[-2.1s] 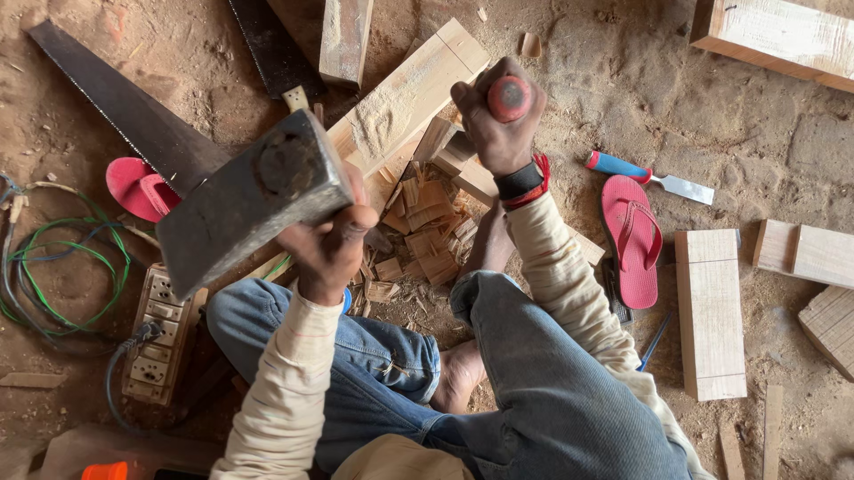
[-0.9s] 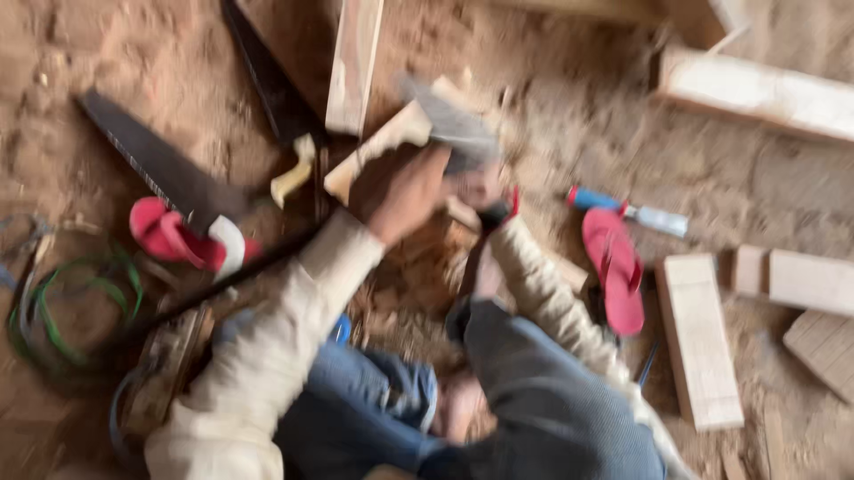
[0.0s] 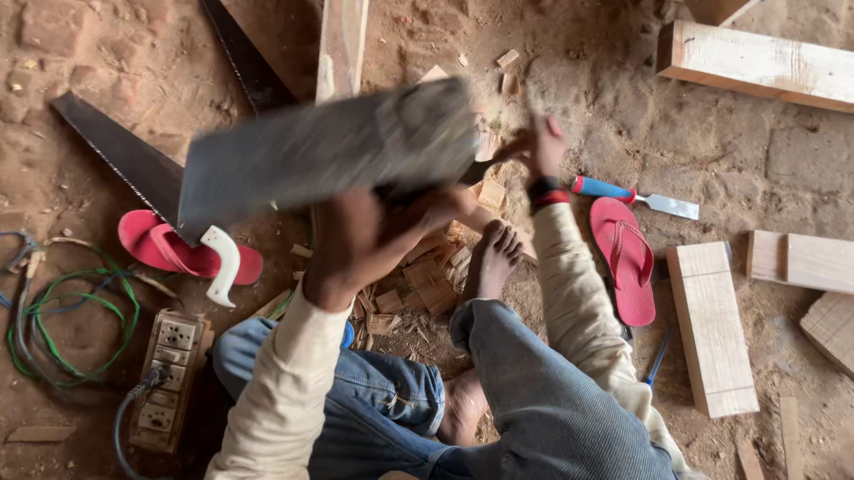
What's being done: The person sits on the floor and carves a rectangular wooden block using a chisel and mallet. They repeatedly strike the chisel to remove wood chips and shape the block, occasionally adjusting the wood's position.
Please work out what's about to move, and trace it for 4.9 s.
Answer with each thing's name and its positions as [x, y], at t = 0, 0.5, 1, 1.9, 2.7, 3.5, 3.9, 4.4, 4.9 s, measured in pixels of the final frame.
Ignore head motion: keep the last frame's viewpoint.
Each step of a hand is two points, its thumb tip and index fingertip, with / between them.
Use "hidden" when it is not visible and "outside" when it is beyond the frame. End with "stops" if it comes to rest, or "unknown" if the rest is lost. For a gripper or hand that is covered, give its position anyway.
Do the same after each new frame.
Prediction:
metal adze hammer with dark handle: [334, 153] [242, 237] [219, 264] [247, 262] [253, 284] [429, 203] [425, 204] [456, 147] [448, 125]
chisel with red-brown handle: [514, 147] [554, 159] stops
notched rectangular wooden block: [496, 227] [496, 227] [497, 231] [490, 205] [493, 206] [529, 202] [537, 200] [528, 200] [528, 195]
left hand: [406, 164]/[425, 160] [347, 234]/[332, 220] [325, 248]/[282, 205] [362, 256]/[334, 218] [381, 237]/[369, 236] [418, 249]/[419, 260] [416, 256]/[420, 261] [435, 220]/[436, 227] [427, 208]/[431, 215]
right hand: [538, 105]/[527, 120] [606, 146]/[592, 155] [503, 213]/[508, 217] [507, 225]/[514, 186] [475, 224]/[507, 208] stops

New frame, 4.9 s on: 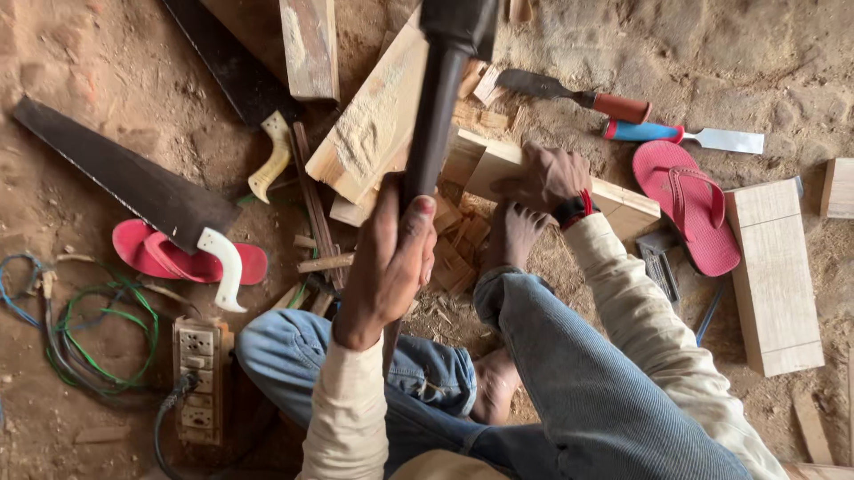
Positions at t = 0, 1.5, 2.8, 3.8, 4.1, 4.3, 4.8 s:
metal adze hammer with dark handle: [438, 100] [460, 93] [451, 83] [437, 91] [458, 110] [451, 181] [451, 190]
left hand: [423, 210]/[431, 213] [437, 208]/[446, 212] [427, 211]/[428, 200] [415, 203]/[425, 207] [432, 207]/[439, 198] [443, 234]/[440, 240] [444, 236]/[422, 212]
right hand: [496, 190]/[532, 165] [491, 190]/[532, 167] [492, 188]/[533, 165] [498, 188]/[534, 158] [494, 186]/[537, 166] [513, 185]/[532, 149] [512, 179]/[535, 146]

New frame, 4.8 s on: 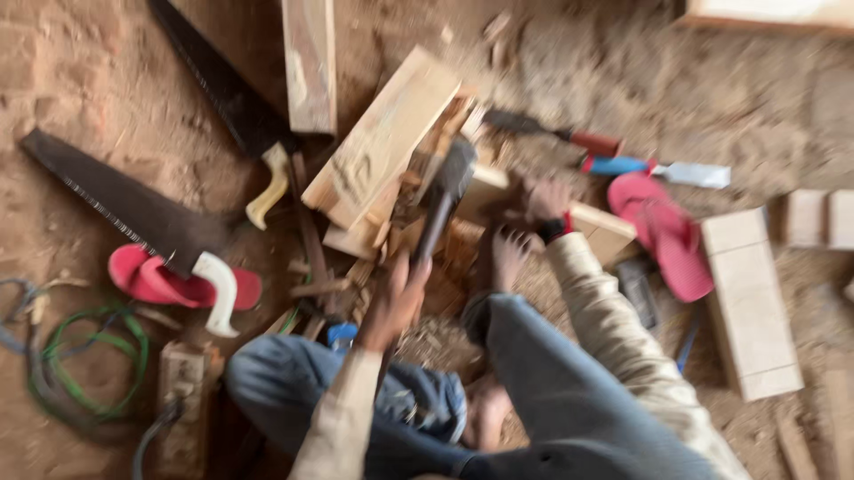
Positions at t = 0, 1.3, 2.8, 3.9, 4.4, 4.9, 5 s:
metal adze hammer with dark handle: [439, 216] [415, 213] [424, 231] [420, 134] [430, 116] [416, 118] [412, 111]
left hand: [432, 259]/[413, 236] [417, 254]/[406, 256] [422, 274]/[429, 277] [413, 234]/[426, 244] [417, 225]/[426, 236] [406, 221]/[421, 227] [404, 223]/[419, 226]
right hand: [498, 209]/[519, 178] [528, 250]/[536, 195] [484, 198]/[509, 162] [484, 213]/[523, 201] [489, 211]/[522, 196] stops

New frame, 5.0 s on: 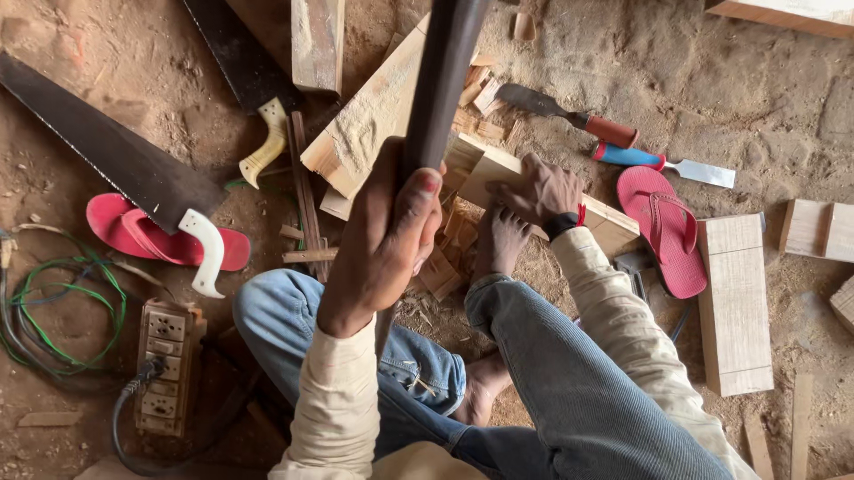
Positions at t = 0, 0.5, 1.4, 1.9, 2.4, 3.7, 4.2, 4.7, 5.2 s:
metal adze hammer with dark handle: [440, 73] [435, 73] [444, 187] [450, 150] [448, 88] [453, 162] [395, 202] [409, 203] [412, 204]
left hand: [420, 196]/[432, 201] [415, 186]/[430, 198] [439, 216]/[442, 231] [439, 210]/[446, 221] [427, 191]/[437, 205] [438, 213]/[442, 229] [402, 246]/[393, 256] [416, 251]/[399, 257] [418, 249]/[401, 253]
right hand: [498, 189]/[528, 173] [490, 189]/[530, 178] [495, 191]/[523, 167] [493, 186]/[530, 175] [492, 188]/[530, 178] [494, 188]/[531, 177] [493, 178]/[520, 135] [485, 206]/[505, 126] [523, 164]/[515, 164]

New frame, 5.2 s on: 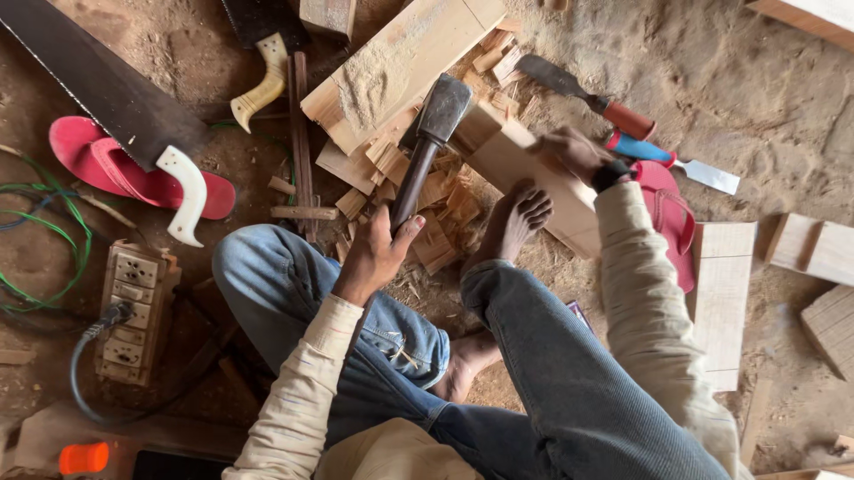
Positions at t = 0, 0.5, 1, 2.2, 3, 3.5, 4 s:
metal adze hammer with dark handle: [418, 171] [418, 170] [418, 172] [440, 124] [489, 97] [514, 68] [526, 36]
notched rectangular wooden block: [534, 176] [524, 154] [524, 154] [541, 176] stops
left hand: [419, 219]/[399, 222] [416, 221]/[402, 220] [417, 224]/[401, 219] [429, 194]/[431, 199] [464, 177]/[467, 185] [477, 174]/[474, 179] [473, 164]/[476, 166]
right hand: [534, 144]/[524, 143] [505, 79]/[505, 93] [536, 78]/[557, 62] [490, 175]/[533, 150] stops

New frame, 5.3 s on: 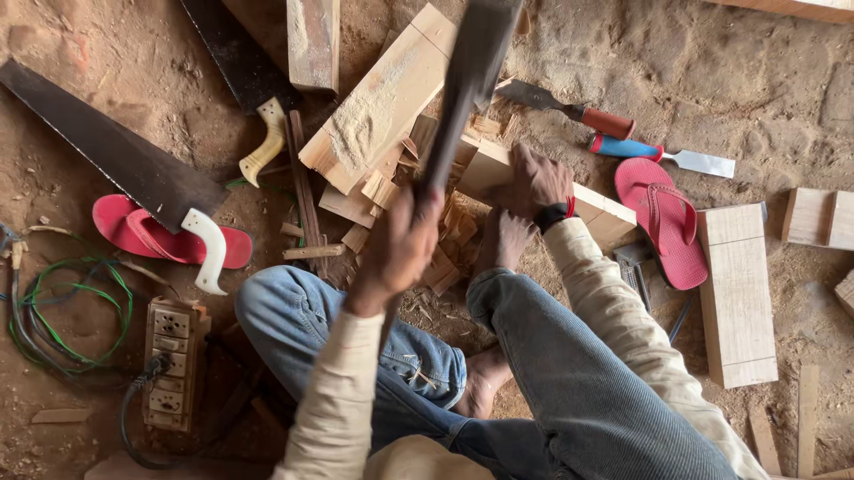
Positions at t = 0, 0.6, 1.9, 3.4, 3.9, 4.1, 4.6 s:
metal adze hammer with dark handle: [451, 131] [441, 185] [442, 185] [448, 157] [444, 154] [457, 71] [463, 94]
left hand: [436, 194]/[442, 207] [434, 229]/[438, 236] [433, 224]/[432, 233] [435, 212]/[439, 226] [434, 196]/[440, 212] [423, 187]/[434, 196] [435, 190]/[440, 204]
right hand: [483, 196]/[519, 167] [481, 192]/[517, 162] [480, 192]/[519, 162] [485, 194]/[516, 163] [481, 195]/[516, 165] [481, 193]/[516, 162] [492, 175]/[518, 158]

